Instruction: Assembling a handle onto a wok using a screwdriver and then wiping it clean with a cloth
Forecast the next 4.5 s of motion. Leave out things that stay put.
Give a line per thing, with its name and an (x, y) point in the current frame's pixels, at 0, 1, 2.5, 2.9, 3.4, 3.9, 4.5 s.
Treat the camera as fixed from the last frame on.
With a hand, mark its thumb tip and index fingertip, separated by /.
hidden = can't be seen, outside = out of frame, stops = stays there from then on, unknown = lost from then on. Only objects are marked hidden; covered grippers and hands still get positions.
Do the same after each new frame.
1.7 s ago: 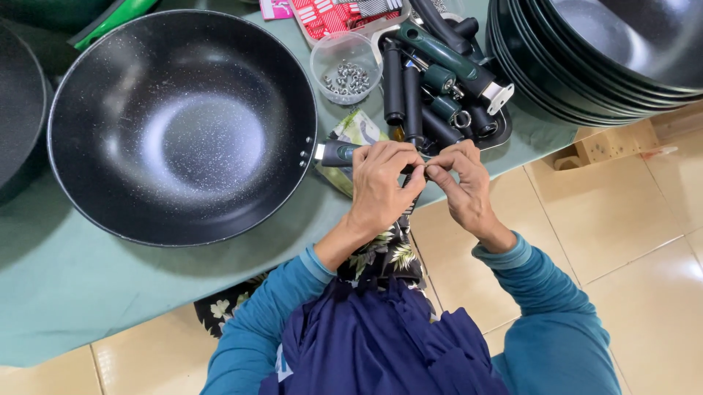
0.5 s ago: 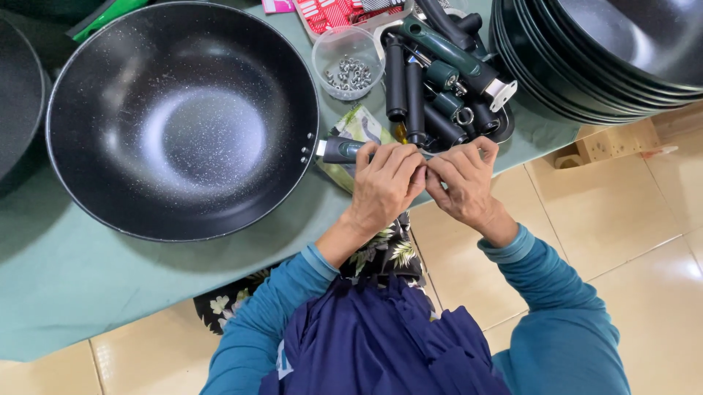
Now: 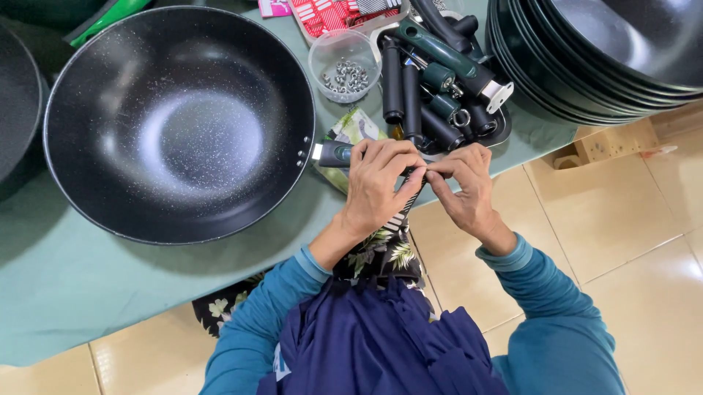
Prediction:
black striped hang tag with white back: (402, 208) (400, 193) (403, 191) (405, 188) (404, 186) stops

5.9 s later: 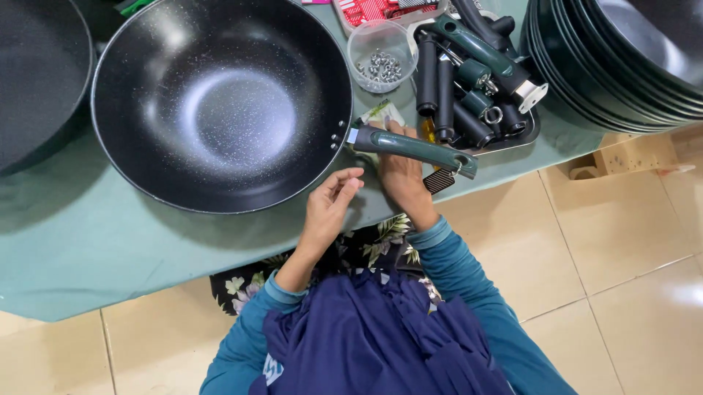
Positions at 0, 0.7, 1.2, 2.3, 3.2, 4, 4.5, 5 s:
black speckled wok with dark green handle: (224, 105) (223, 103) (223, 101) (223, 102) (226, 102) (223, 108) (241, 110) (242, 116)
green and white patterned cloth: (380, 118) (460, 157) (395, 137) (400, 156) (391, 148) (417, 179) (429, 219) (253, 173)
left hand: (354, 181)/(361, 170) (366, 163)/(369, 144) (364, 157)/(379, 155) (369, 160)/(369, 138) (352, 161)/(363, 145) (360, 162)/(365, 147) (344, 189)/(356, 177) (254, 239)/(259, 210)
right hand: (378, 147)/(372, 124) (486, 161)/(482, 139) (357, 147)/(341, 124) (392, 154)/(375, 139) (399, 158)/(375, 148) (418, 178)/(399, 158) (444, 207)/(418, 192) (244, 173)/(212, 157)

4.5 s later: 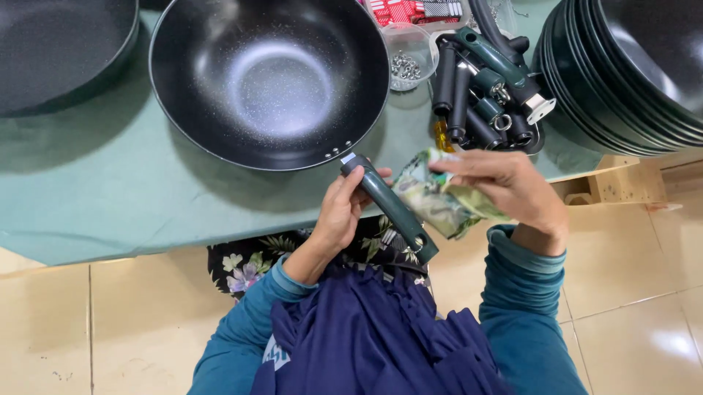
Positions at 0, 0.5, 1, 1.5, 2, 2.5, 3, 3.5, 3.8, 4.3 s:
black speckled wok with dark green handle: (271, 81) (269, 89) (271, 83) (272, 77) (281, 91) (284, 101) (280, 99) stops
green and white patterned cloth: (442, 195) (279, 135) (323, 109) (243, 106) (260, 60) (184, 52) (318, 31) (225, 87) (295, 122) (275, 145)
left hand: (358, 170)/(369, 162) (268, 204)/(275, 179) (181, 218)/(174, 180) (131, 150)/(144, 137) (121, 123)/(132, 113) (121, 119)/(131, 109) (121, 119)/(129, 111) (117, 116)/(125, 107) (114, 114)/(122, 105) (111, 114)/(118, 103)
right hand: (455, 187)/(433, 170) (274, 130)/(249, 109) (319, 149)/(300, 137) (257, 149)/(256, 134) (254, 89)/(229, 30) (207, 94)/(161, 80) (314, 65)/(293, 29) (209, 125)/(195, 77) (292, 155)/(272, 128) (272, 183)/(259, 164)

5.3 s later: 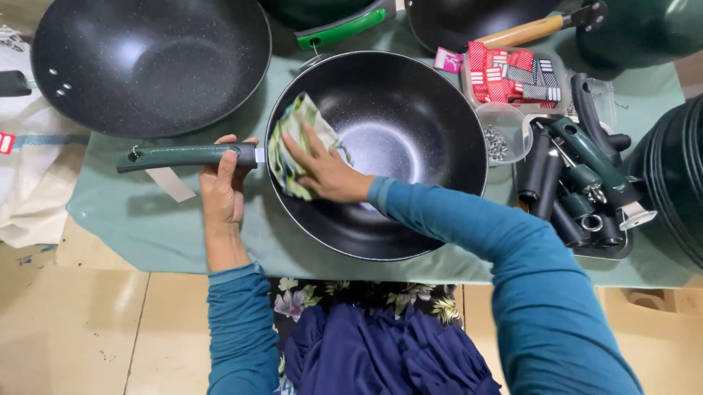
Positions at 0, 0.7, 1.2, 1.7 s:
green and white patterned cloth: (303, 146) (371, 137) (408, 198) (351, 167)
right hand: (295, 181)/(279, 135) (352, 172)/(346, 140) (401, 232)/(387, 217) (349, 210)/(336, 176)

